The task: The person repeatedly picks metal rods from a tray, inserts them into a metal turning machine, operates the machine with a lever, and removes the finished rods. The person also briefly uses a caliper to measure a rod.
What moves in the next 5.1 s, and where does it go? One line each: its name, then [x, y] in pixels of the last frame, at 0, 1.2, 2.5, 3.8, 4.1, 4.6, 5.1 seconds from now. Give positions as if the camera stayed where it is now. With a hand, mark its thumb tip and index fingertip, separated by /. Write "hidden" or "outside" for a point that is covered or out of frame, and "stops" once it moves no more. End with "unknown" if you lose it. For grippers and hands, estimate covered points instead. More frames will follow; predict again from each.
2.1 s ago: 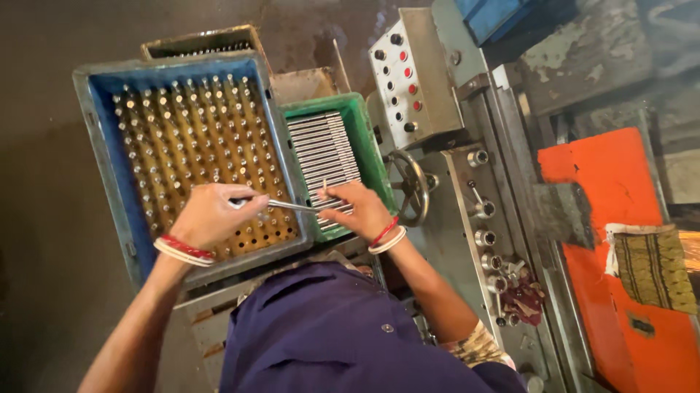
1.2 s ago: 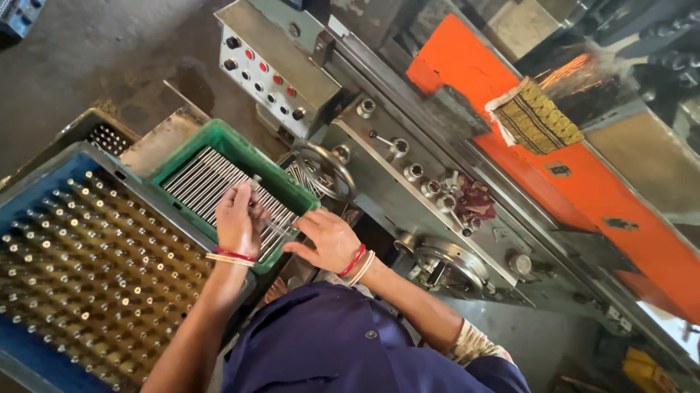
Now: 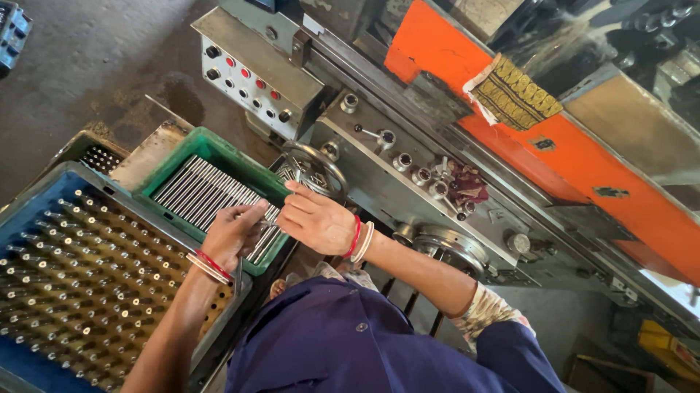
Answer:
steel rod: [269, 224] [235, 212] [537, 56] [553, 64] [555, 62] [554, 67] [542, 66]
steel rod: hidden hidden [604, 13] [576, 34] [574, 34] [565, 35] [557, 36]
small metal drive clamp: hidden hidden hidden [566, 1] [566, 1] [556, 6] [546, 11]
left hand: [264, 204]/[256, 221] [201, 157]/[212, 174] [587, 0]/[583, 3] [573, 8]/[574, 20] [565, 3]/[573, 18] [556, 16]/[558, 21] [552, 53]/[548, 46]
right hand: [291, 229]/[283, 220] [358, 217]/[385, 232] outside outside outside outside outside

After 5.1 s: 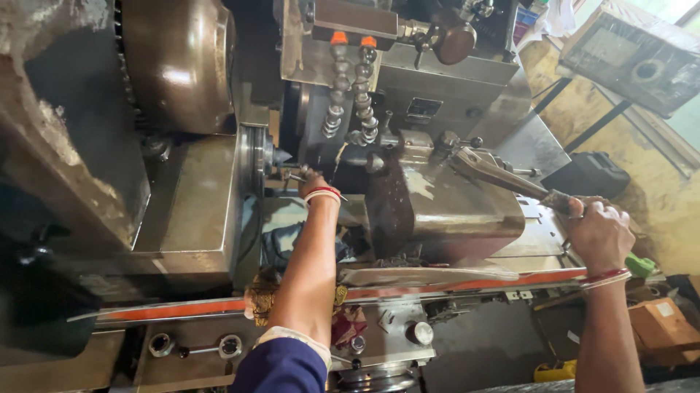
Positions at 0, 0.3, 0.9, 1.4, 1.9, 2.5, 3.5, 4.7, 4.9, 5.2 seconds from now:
steel rod: [328, 190] [321, 163] [323, 158] [326, 162] [326, 162] [326, 162] hidden hidden hidden hidden
steel rod: [317, 168] [314, 171] [317, 167] [336, 190] [129, 386] hidden outside outside hidden hidden
small metal drive clamp: [287, 170] [284, 175] [287, 175] [300, 182] hidden hidden outside hidden hidden hidden
long metal tailstock lever: [520, 184] [520, 182] [520, 187] [533, 189] stops
left hand: [327, 178]/[319, 173] [297, 153]/[300, 153] [300, 153]/[298, 151] [334, 167]/[329, 158] [163, 381]/[126, 365] outside outside outside outside outside
right hand: [572, 201]/[590, 214] [572, 199]/[590, 210] [564, 215]/[586, 212] [537, 310]/[522, 295] outside/[186, 384] outside outside outside outside outside

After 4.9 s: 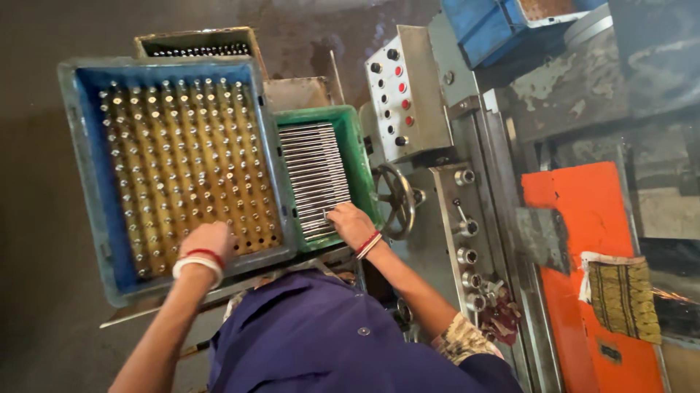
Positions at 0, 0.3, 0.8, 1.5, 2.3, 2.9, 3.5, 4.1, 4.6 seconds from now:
steel rod: hidden [323, 228] [321, 213] [360, 231] [383, 253] [383, 256] [377, 264] [386, 266] hidden
small metal drive clamp: hidden hidden hidden [358, 199] [366, 224] hidden hidden hidden hidden
left hand: [235, 240]/[223, 243] [231, 234]/[227, 240] [292, 180]/[287, 207] [353, 197]/[358, 205] [393, 229]/[374, 239] [394, 233]/[372, 244] [395, 245]/[373, 258] [400, 245]/[389, 253] [351, 170]/[350, 179]
right hand: [334, 221]/[329, 218] [332, 225]/[332, 218] [333, 236]/[338, 239] [372, 263]/[382, 268] [392, 280]/[399, 272] [393, 283]/[397, 273] [387, 290]/[394, 281] [390, 292]/[399, 318] [387, 370]/[386, 387]

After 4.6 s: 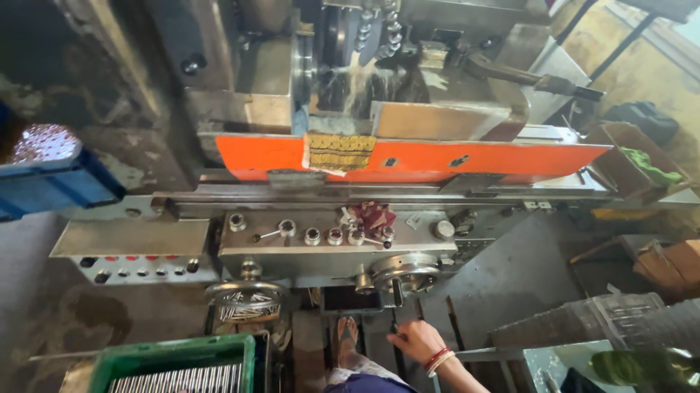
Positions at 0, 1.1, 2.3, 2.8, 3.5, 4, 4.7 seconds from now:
steel rod: hidden [361, 67] [361, 67] [364, 65] [351, 78] [349, 71] [352, 70]
steel rod: hidden [354, 108] [367, 89] [368, 88] [367, 88] [355, 63] [356, 62]
small metal drive clamp: hidden [337, 56] [337, 56] [337, 56] [331, 66] [327, 73] [329, 79]
long metal tailstock lever: [530, 79] [522, 66] [517, 68] stops
left hand: [173, 351]/[184, 352] [354, 65]/[354, 67] [350, 57]/[357, 61] [340, 58]/[351, 66] [343, 70]/[355, 68] [336, 60]/[337, 60] [331, 58]/[338, 58]
right hand: [389, 338]/[405, 340] [562, 76]/[571, 81] [558, 68]/[565, 93] [557, 68]/[566, 92] [559, 70]/[570, 89] stops

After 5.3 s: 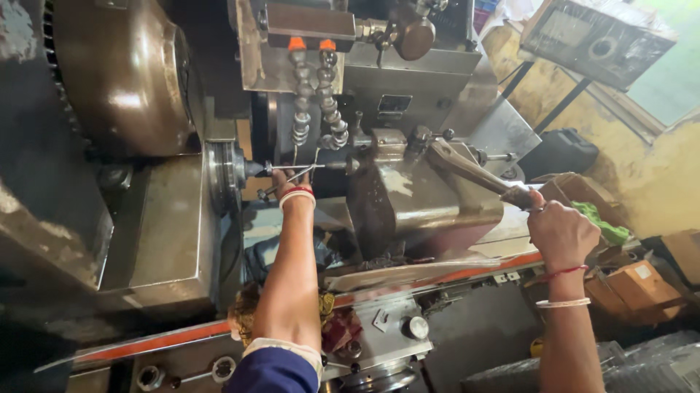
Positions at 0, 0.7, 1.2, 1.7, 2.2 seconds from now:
steel rod: [293, 178] [295, 178] [290, 183] [289, 183] [290, 239]
long metal tailstock lever: [487, 179] [494, 178] [495, 182] [514, 183] [514, 183]
left hand: [270, 167]/[270, 165] [265, 150]/[273, 152] [267, 164]/[271, 161] [269, 160]/[275, 150] [296, 210]/[289, 201]
right hand: [536, 200]/[548, 222] [541, 203]/[558, 204] [546, 194]/[557, 219] [551, 243]/[563, 228] [395, 342]/[395, 323]

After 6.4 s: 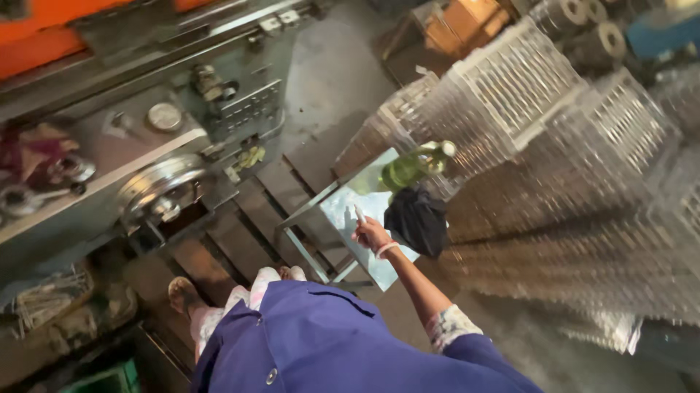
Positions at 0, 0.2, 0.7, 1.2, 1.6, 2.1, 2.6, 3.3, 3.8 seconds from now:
steel rod: hidden [75, 335] [219, 296] [226, 316] [231, 317] stops
small metal drive clamp: hidden hidden [156, 297] [161, 319] [170, 316] [170, 321] [172, 323] [170, 321] [167, 318]
micrometer caliper: [360, 219] [344, 216] [286, 240] [264, 263] [266, 267] stops
right hand: [351, 221]/[349, 219] [344, 203]/[329, 210] [291, 224]/[267, 215] [264, 233]/[243, 234] [266, 234]/[247, 240] [267, 240]/[240, 243] [269, 241]/[250, 248] stops

